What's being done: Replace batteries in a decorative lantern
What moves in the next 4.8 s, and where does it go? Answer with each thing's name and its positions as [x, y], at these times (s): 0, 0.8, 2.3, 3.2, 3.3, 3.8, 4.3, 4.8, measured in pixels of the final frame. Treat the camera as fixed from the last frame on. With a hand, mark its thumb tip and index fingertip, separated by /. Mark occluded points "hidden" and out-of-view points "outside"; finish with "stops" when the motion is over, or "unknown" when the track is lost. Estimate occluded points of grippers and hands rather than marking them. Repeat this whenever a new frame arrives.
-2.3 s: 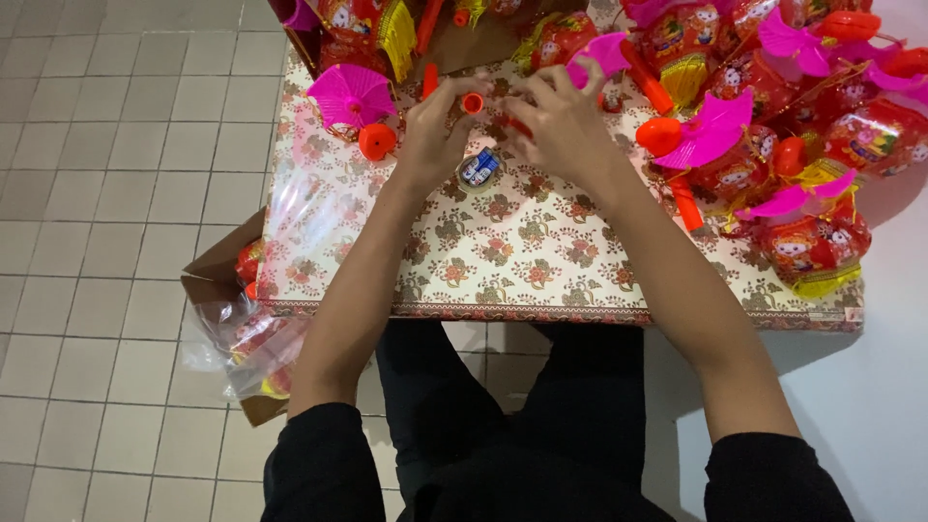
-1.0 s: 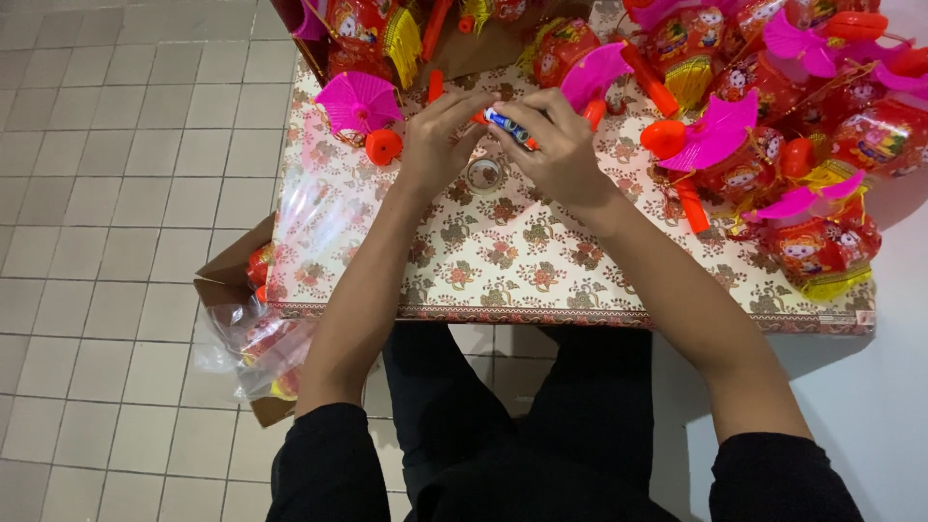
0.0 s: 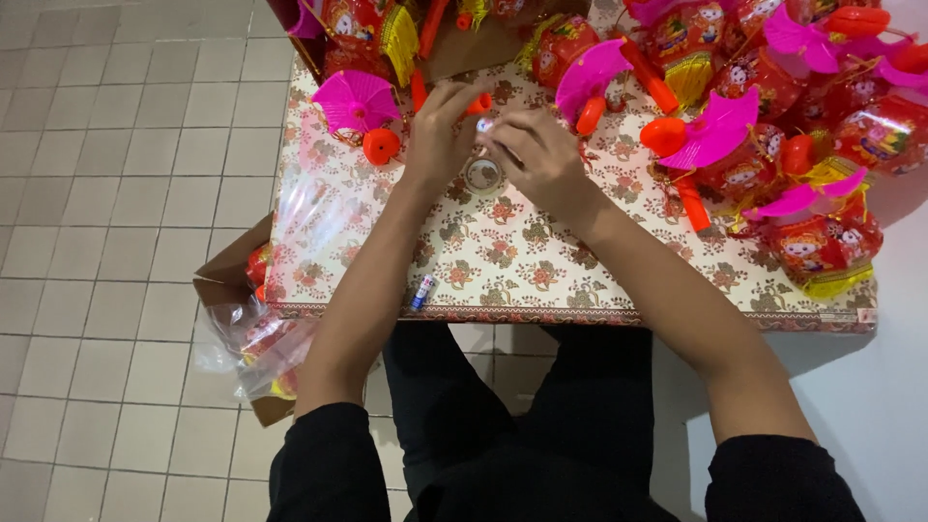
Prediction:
orange lantern handle tube: [467, 106] [459, 96] [468, 109] [471, 126] [471, 128] [473, 115] stops
orange handle cap: [528, 133] [528, 133] [533, 120] [503, 118] [503, 120] [509, 103] [514, 97] [517, 106]
blue and white battery: [422, 293] [422, 293] [485, 94] hidden hidden hidden hidden hidden
left hand: [477, 111]/[490, 85] [472, 105]/[476, 73] [490, 112]/[479, 61] [499, 124]/[507, 111] [499, 128]/[506, 110] [493, 117]/[485, 102] [488, 131]/[478, 93] [483, 108]/[490, 92]
right hand: [482, 143]/[488, 128] [430, 163]/[421, 149] [515, 109]/[520, 93] [519, 126]/[502, 112] [512, 128]/[501, 112] [516, 113]/[509, 88] [519, 105]/[518, 83] [514, 110]/[510, 93]

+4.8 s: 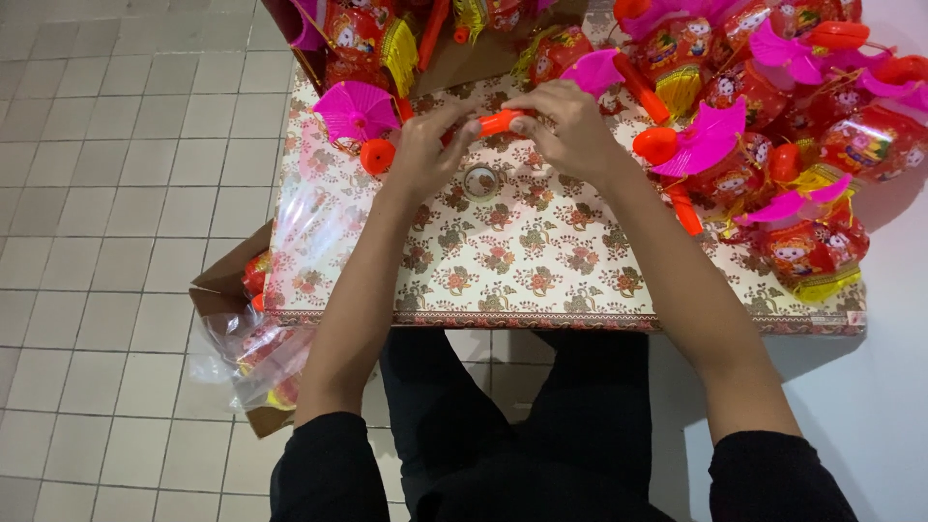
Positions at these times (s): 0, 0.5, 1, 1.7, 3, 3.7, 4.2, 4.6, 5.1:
orange lantern handle tube: [473, 130] [474, 128] [473, 128] [481, 129] [439, 92] [424, 84] [434, 91] [431, 93] [439, 119]
orange handle cap: [510, 119] [513, 113] [515, 112] [515, 112] [476, 77] [429, 50] [439, 55] [440, 60] [454, 66]
red lantern with pink canopy and yellow tassel: [561, 55] [561, 55] [561, 55] [561, 55] [571, 67] [515, 109] [535, 77] [541, 75] [580, 83]
left hand: [477, 120]/[484, 105] [485, 123]/[486, 131] [491, 135]/[482, 126] [494, 134]/[485, 129] [429, 87]/[440, 80] [421, 90]/[435, 74] [435, 92]/[448, 83] [428, 89]/[449, 97] [435, 106]/[465, 94]
right hand: [508, 122]/[503, 106] [514, 116]/[510, 102] [519, 113]/[514, 99] [520, 117]/[513, 97] [520, 86]/[513, 60] [496, 156]/[516, 66] [576, 59]/[573, 47] [590, 55]/[534, 48] [617, 47]/[532, 68]

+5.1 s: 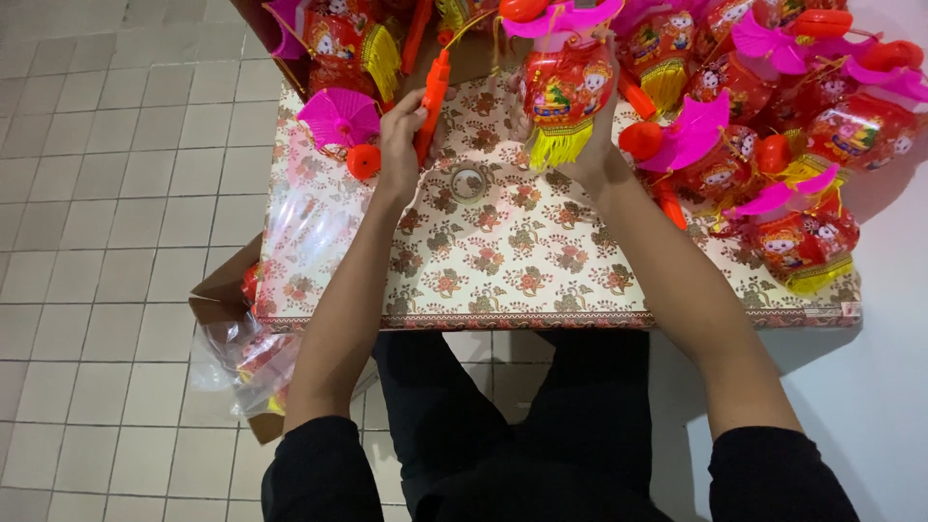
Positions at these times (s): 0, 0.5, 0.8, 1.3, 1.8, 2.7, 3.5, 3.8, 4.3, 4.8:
orange lantern handle tube: [428, 122] [431, 119] [430, 110] [438, 108] [460, 130] [460, 132] [458, 133] [463, 139] stops
orange handle cap: [441, 68] [442, 71] [438, 65] [455, 79] [491, 117] [493, 125] [486, 125] stops
red lantern with pink canopy and yellow tassel: [567, 81] [572, 79] [536, 71] [560, 63] [556, 55] [562, 60] stops
left hand: [423, 110]/[453, 96] [425, 97]/[452, 102] [427, 95]/[444, 96] [446, 107]/[446, 91] [480, 135]/[473, 113] [480, 138]/[466, 123] [473, 131]/[469, 123] [491, 151]/[466, 120] [493, 159]/[464, 124] [502, 160]/[473, 121]
right hand: [602, 43]/[519, 68] [607, 47]/[535, 48] [585, 46]/[528, 55] [532, 93]/[572, 32] [501, 103]/[501, 69] [486, 140]/[498, 112] [497, 121]/[496, 111] [495, 127]/[500, 114] [486, 121]/[494, 117] [484, 118]/[495, 113]

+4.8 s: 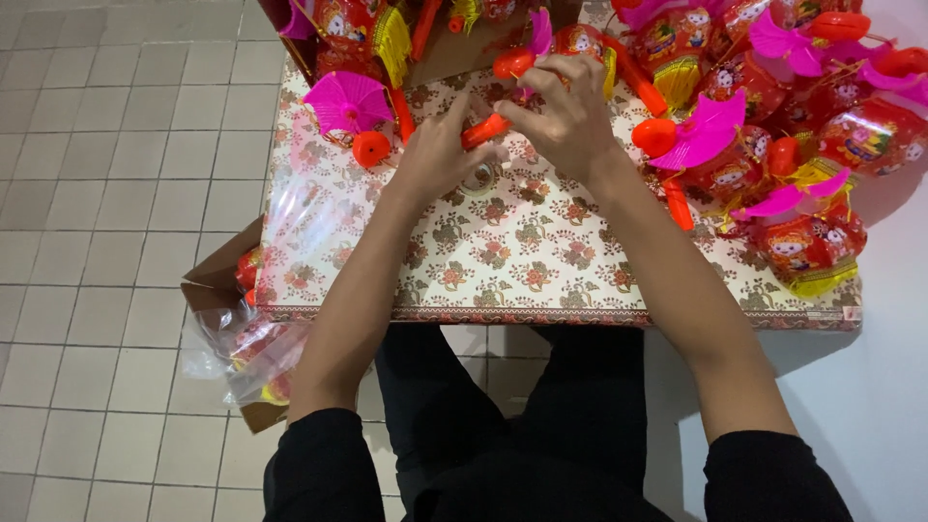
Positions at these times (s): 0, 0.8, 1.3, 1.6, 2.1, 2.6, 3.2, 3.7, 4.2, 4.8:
orange lantern handle tube: [473, 136] [473, 121] [456, 94] [472, 97] [495, 111] [443, 76] [456, 102] [430, 73] [432, 84] [459, 115]
orange handle cap: [499, 123] [508, 113] [443, 125] stops
blue and white battery: hidden hidden hidden hidden hidden hidden hidden [511, 137] [473, 154] [470, 164]
blue and white battery: hidden [482, 113] [457, 77] [481, 91] [512, 108] [477, 155] [459, 156] stops
left hand: [510, 154]/[481, 113] [480, 111]/[493, 114] [464, 92]/[474, 69] [482, 103]/[490, 78] [515, 112]/[515, 93] [432, 85]/[459, 47] [477, 114]/[477, 124] [437, 73]/[428, 68] [443, 85]/[434, 62] [470, 110]/[462, 105]
right hand: [493, 111]/[505, 106] [511, 117]/[519, 92] [559, 65]/[541, 52] [557, 68]/[544, 65] [513, 115]/[520, 105] [500, 156]/[498, 143] [496, 126]/[489, 107] [482, 143]/[486, 136] [483, 161]/[468, 152] [487, 136]/[483, 137]

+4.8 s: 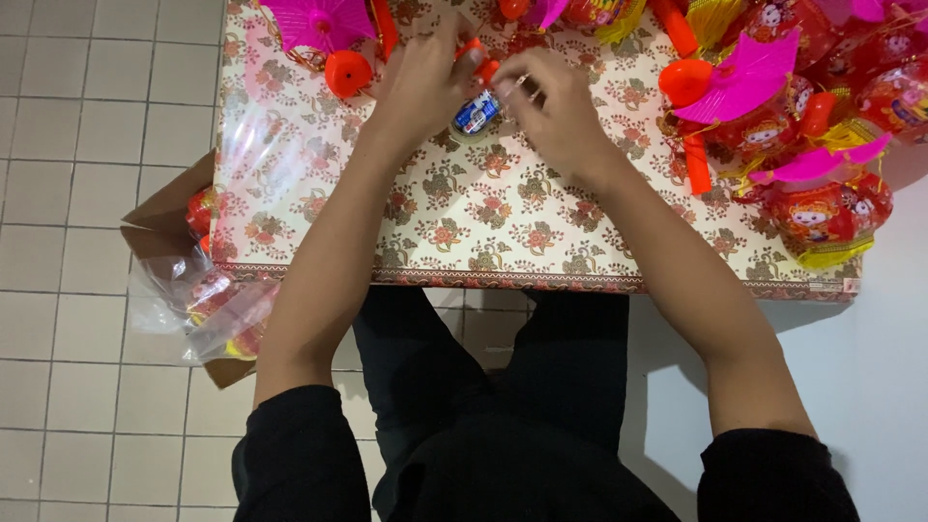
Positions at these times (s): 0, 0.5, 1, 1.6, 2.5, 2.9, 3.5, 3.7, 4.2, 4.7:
orange lantern handle tube: [467, 55] [479, 51] [479, 48] [495, 60] [473, 80] [466, 86] [467, 81] [475, 72] [485, 65] [474, 71]
orange handle cap: [489, 71] [512, 76] [520, 88] [601, 42] [551, 77] [538, 87] [569, 78] [584, 68] stops
left hand: [482, 50]/[472, 43] [492, 46]/[491, 45] [494, 38]/[494, 44] [512, 53]/[517, 52] [501, 95]/[494, 84] [494, 98]/[488, 95] [489, 94]/[499, 46] [476, 43]/[439, 94] [490, 52]/[469, 86] [503, 72]/[487, 79]
right hand: [501, 85]/[496, 85] [524, 73]/[512, 52] [512, 100]/[502, 83] [533, 56]/[535, 22] [515, 88]/[513, 58] [526, 86]/[502, 80] [519, 83]/[518, 62] [527, 77]/[527, 51] [535, 67]/[534, 45] [535, 72]/[530, 48]

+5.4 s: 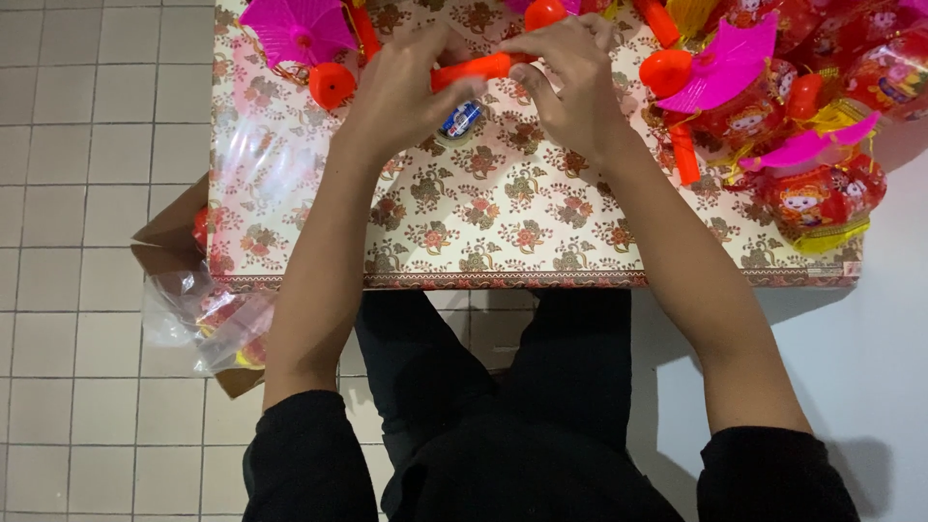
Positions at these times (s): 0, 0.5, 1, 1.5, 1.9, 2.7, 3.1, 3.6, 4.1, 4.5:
orange lantern handle tube: [455, 74] [461, 71] [457, 24] [447, 16] [454, 17] [412, 28] [391, 17] [407, 28] [395, 27] [415, 34]
orange handle cap: [503, 64] [505, 69] [503, 10] outside outside outside outside outside outside outside
red lantern with pink canopy and yellow tassel: [586, 3] [586, 3] [573, 10] [543, 20] [546, 16] [484, 20] [463, 10] [483, 21] [458, 11] [505, 23]
left hand: [486, 81]/[465, 66] [482, 73]/[465, 58] [458, 22]/[455, 7] [443, 27]/outside [447, 41]/[466, 25] [480, 57]/outside [455, 45]/outside [484, 62]/outside [463, 45]/outside [467, 53]/outside
right hand: [510, 70]/[503, 48] [509, 60]/[506, 56] outside [521, 68]/outside [525, 36]/outside [547, 26]/[544, 33] [562, 32]/[520, 48] [535, 54]/[550, 27] [495, 88]/[494, 100] [542, 48]/outside

